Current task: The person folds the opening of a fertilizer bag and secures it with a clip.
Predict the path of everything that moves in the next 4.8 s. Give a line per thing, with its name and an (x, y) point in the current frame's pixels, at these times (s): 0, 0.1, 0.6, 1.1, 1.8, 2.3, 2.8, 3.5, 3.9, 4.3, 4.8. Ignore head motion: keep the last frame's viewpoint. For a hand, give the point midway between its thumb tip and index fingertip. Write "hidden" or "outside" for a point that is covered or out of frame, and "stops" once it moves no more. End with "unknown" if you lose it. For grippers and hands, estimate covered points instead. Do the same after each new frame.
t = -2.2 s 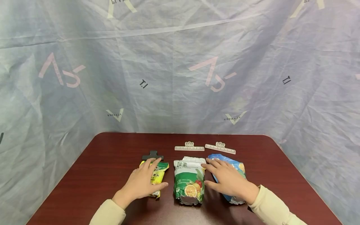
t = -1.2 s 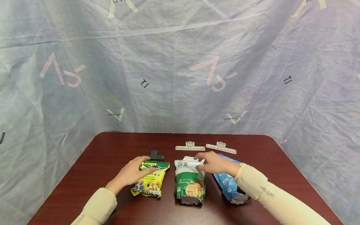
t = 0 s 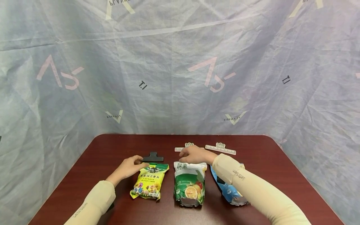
right hand: (179, 160) (178, 160) (172, 161) (168, 162) (166, 163) (164, 162) stops

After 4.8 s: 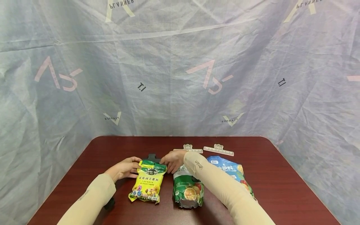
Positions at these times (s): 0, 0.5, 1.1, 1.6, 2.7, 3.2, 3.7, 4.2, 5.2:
yellow and green fertilizer bag: (148, 182) (149, 182) (148, 183) (148, 183) (148, 180) (150, 177) (151, 175) stops

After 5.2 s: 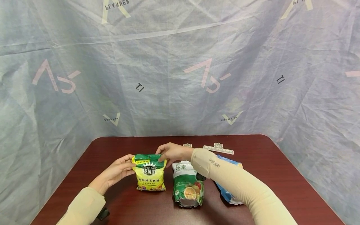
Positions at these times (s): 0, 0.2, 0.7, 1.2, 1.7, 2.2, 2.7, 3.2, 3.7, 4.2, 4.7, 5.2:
left hand: (137, 163) (137, 163) (136, 160) (133, 156) (140, 162) (143, 165) (144, 167) (144, 168) (145, 168) (144, 170) stops

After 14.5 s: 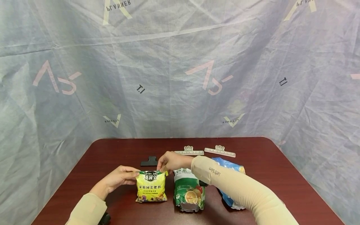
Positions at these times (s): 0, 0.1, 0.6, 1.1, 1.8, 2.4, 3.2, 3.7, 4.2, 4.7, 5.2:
right hand: (159, 172) (159, 173) (159, 173) (159, 169) (158, 156) (156, 152) (153, 153) (151, 154) (150, 157) (150, 160) (150, 162)

